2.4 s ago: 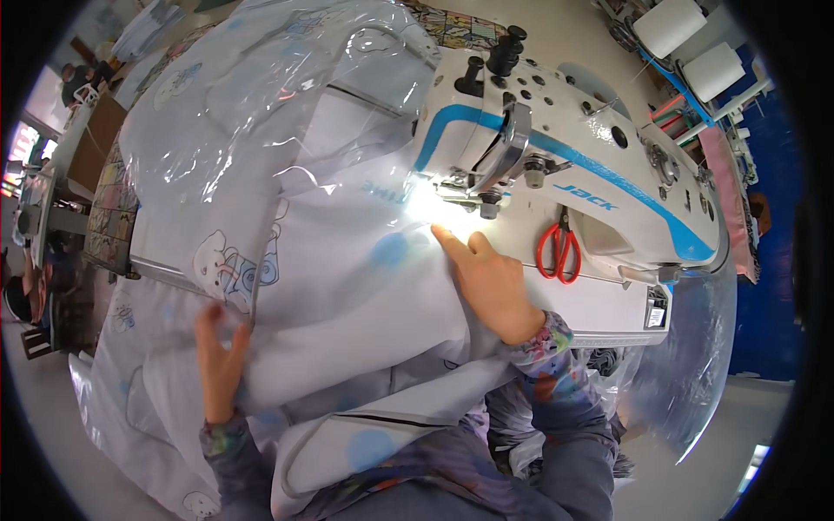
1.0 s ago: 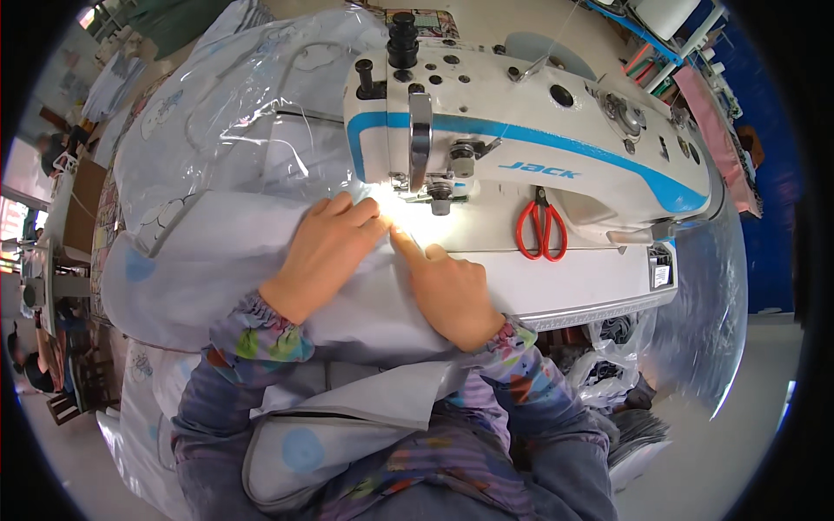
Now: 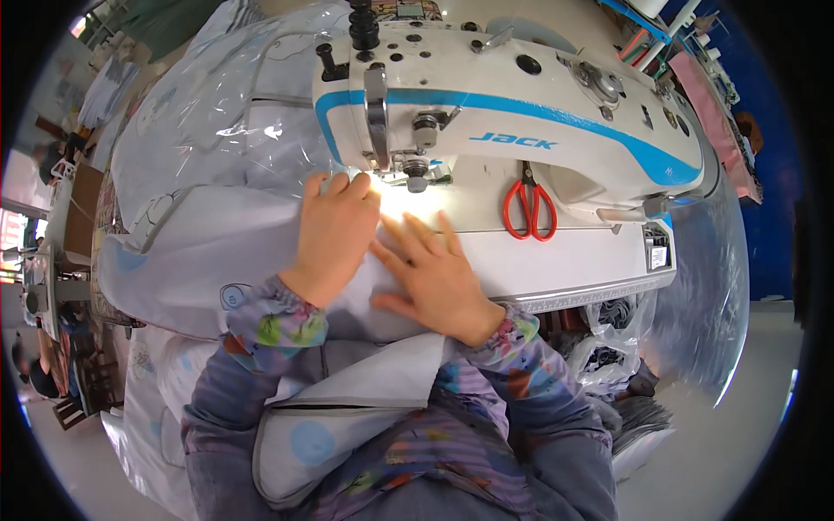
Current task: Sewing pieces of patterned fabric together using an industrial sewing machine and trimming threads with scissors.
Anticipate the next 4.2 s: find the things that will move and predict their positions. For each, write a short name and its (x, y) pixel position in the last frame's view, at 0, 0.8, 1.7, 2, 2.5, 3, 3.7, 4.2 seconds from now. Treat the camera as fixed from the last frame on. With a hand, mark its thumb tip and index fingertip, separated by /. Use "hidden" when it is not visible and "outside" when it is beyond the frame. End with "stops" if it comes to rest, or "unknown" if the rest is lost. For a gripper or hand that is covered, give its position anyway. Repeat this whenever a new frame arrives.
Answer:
gray patterned fabric cover with clear plastic panel: (254, 241) (245, 242) (215, 233) (226, 226) (253, 252) (257, 291) (252, 282) (246, 278)
left hand: (363, 212)/(367, 207) (373, 225)/(373, 218) (260, 275)/(240, 255) (282, 171)/(279, 150) (184, 312)/(182, 303) (218, 324)/(209, 319) (246, 365)/(232, 358) (361, 340)/(377, 311)
right hand: (380, 287)/(372, 235) (364, 333)/(354, 272) (227, 211)/(218, 204) (294, 375)/(274, 387) (289, 391)/(260, 370) (344, 397)/(332, 385) (428, 352)/(441, 326) (425, 350)/(437, 325)

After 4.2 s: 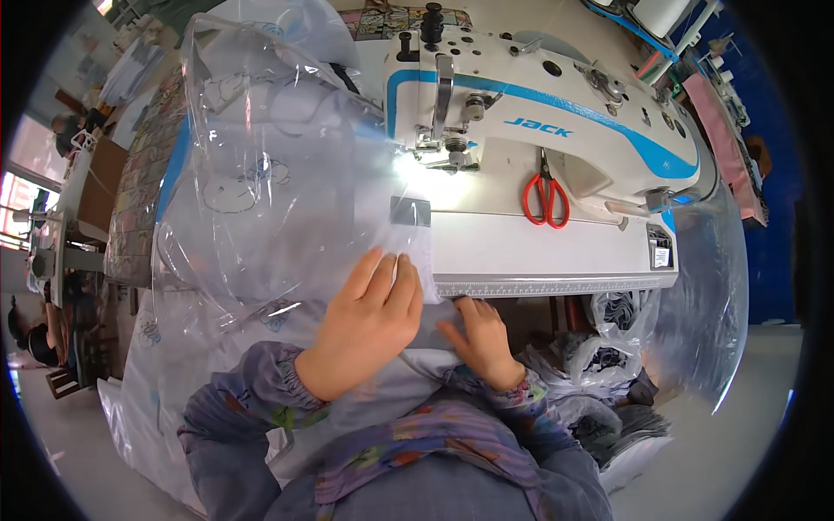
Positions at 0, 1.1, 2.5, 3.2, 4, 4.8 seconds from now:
gray patterned fabric cover with clear plastic panel: (280, 241) (288, 227) (295, 269) (305, 249) (278, 212) (279, 206)
left hand: (390, 302)/(408, 273) (408, 260)/(413, 243) (260, 289)/(271, 285) (203, 144)/(196, 159) (403, 217)/(407, 208) (396, 197)/(400, 189)
right hand: (441, 329)/(455, 306) (423, 309)/(412, 267) (462, 366)/(446, 347) (517, 351)/(517, 336) (425, 245)/(425, 230) (418, 211)/(418, 189)

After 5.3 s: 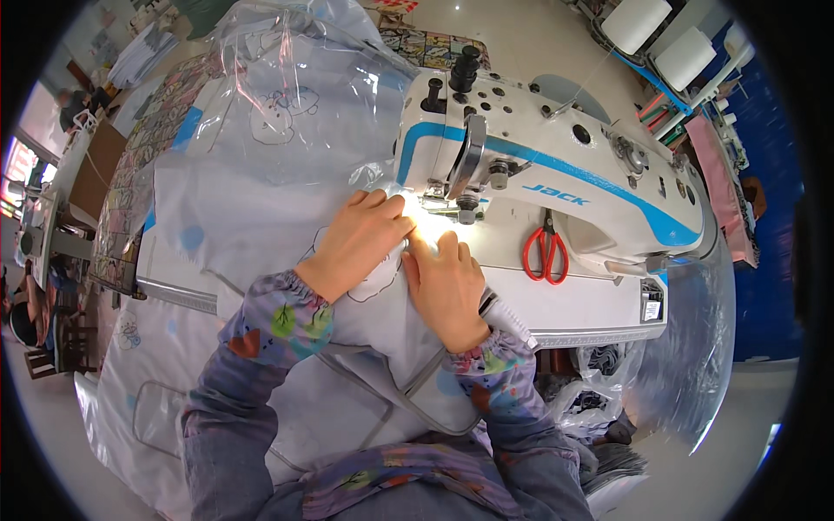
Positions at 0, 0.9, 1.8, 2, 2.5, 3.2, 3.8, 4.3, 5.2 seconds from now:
gray patterned fabric cover with clear plastic panel: (274, 234) (268, 237) (259, 219) (256, 219) (254, 215) (255, 222) (230, 224) (223, 225) (244, 222)
left hand: (394, 236)/(402, 230) (402, 241)/(405, 234) (393, 226)/(397, 222) (398, 233)/(399, 229) (385, 229)/(389, 220) (406, 238)/(400, 230) (317, 211)/(336, 169) (349, 265)/(351, 243) (360, 268)/(373, 239)
right hand: (409, 260)/(413, 231) (383, 339)/(383, 273) (355, 343)/(363, 270) (344, 333)/(356, 266) (354, 355)/(350, 280) (320, 279)/(335, 231) (310, 261)/(311, 214) (353, 139)/(374, 121) (347, 371)/(352, 324)

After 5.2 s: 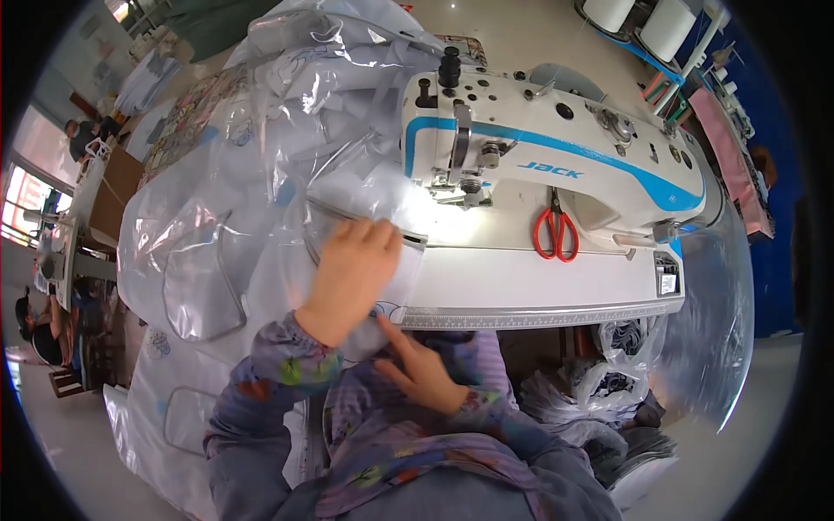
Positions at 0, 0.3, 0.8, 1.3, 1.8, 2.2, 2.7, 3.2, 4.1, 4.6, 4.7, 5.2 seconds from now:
gray patterned fabric cover with clear plastic panel: (267, 228) (266, 226) (275, 207) (247, 215) (258, 230) (272, 248) (272, 248) (272, 248) (263, 222) (276, 233) (274, 234) (276, 247)
pale lavender fabric strip: hidden hidden hidden hidden hidden (530, 389) (518, 303) (522, 333) (303, 252) (409, 236) (409, 231) (417, 228)
left hand: (380, 260)/(390, 232) (403, 282)/(415, 248) (405, 261)/(408, 243) (396, 248)/(402, 221) (415, 266)/(422, 247) (497, 357)/(510, 342) (515, 280)/(522, 294) (513, 343)/(515, 325) (423, 223)/(423, 215) (417, 278)/(415, 250) (418, 273)/(420, 246) (437, 289)/(432, 252)
right hand: (373, 359)/(376, 313) (404, 359)/(403, 325) (406, 352)/(413, 311) (566, 413)/(559, 417) (566, 418)/(558, 425) (510, 397)/(508, 394) (525, 322)/(519, 327) (525, 341)/(521, 342) (319, 263)/(315, 233) (434, 224)/(436, 239) (432, 223)/(436, 237) (451, 230)/(448, 218)

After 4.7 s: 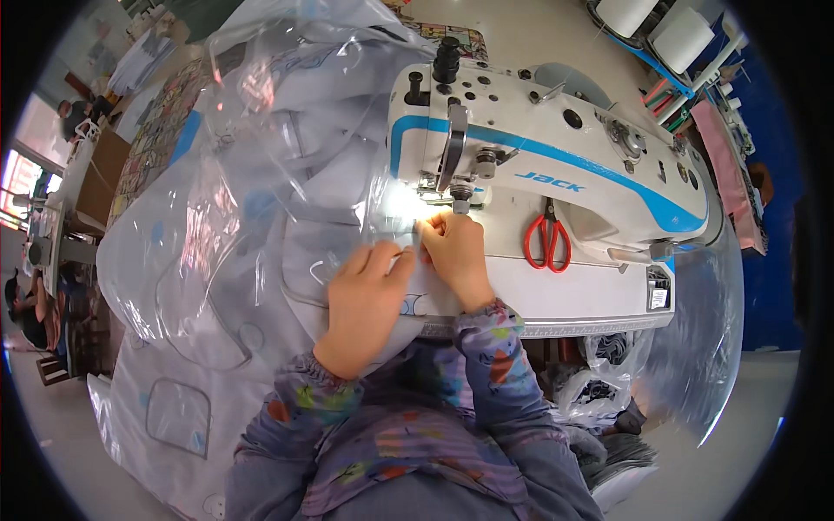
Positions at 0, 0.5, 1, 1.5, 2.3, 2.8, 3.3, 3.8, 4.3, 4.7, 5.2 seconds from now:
gray patterned fabric cover with clear plastic panel: (254, 228) (256, 242) (256, 243) (259, 244) (258, 238) (251, 248) (257, 248) (259, 247) (256, 240) (259, 240) (255, 256)
left hand: (401, 276)/(405, 249) (420, 293)/(416, 255) (405, 278)/(413, 245) (408, 260)/(420, 224) (414, 237)/(416, 224) (320, 246)/(341, 205) (391, 367)/(391, 344) (388, 349)/(401, 315) (395, 303)/(404, 277) (405, 268)/(412, 241) (282, 357)/(287, 329)
right hand: (418, 224)/(422, 238) (438, 232)/(436, 219) (432, 238)/(422, 224) (436, 238)/(433, 222) (472, 203)/(481, 189) (434, 340)/(429, 299) (362, 379)/(356, 345) (382, 397)/(380, 351) (381, 386)/(381, 336) (381, 370)/(387, 321) (379, 370)/(395, 313)

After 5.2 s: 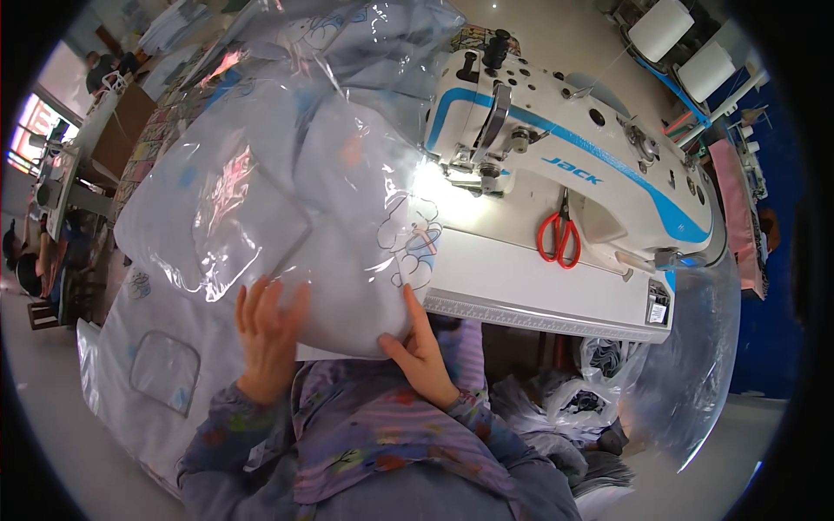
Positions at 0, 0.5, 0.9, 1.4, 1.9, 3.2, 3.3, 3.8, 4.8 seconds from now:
gray patterned fabric cover with clear plastic panel: (274, 215) (261, 223) (271, 218) (278, 210) (270, 206) (271, 196) (273, 193) (277, 202) (317, 184)
left hand: (287, 315)/(298, 285) (394, 409)/(365, 391) (407, 305)/(409, 259) (414, 307)/(424, 267) (412, 308)/(421, 266) (420, 256)/(434, 228) (418, 257)/(432, 232) (413, 269)/(434, 237) (377, 266)/(389, 239)
right hand: (382, 342)/(406, 288) (359, 335)/(373, 289) (368, 382)/(375, 332) (392, 367)/(401, 317) (388, 344)/(396, 303) (391, 336)/(384, 329) (388, 337)/(385, 321) (387, 332)/(385, 304) (580, 348)/(577, 349)

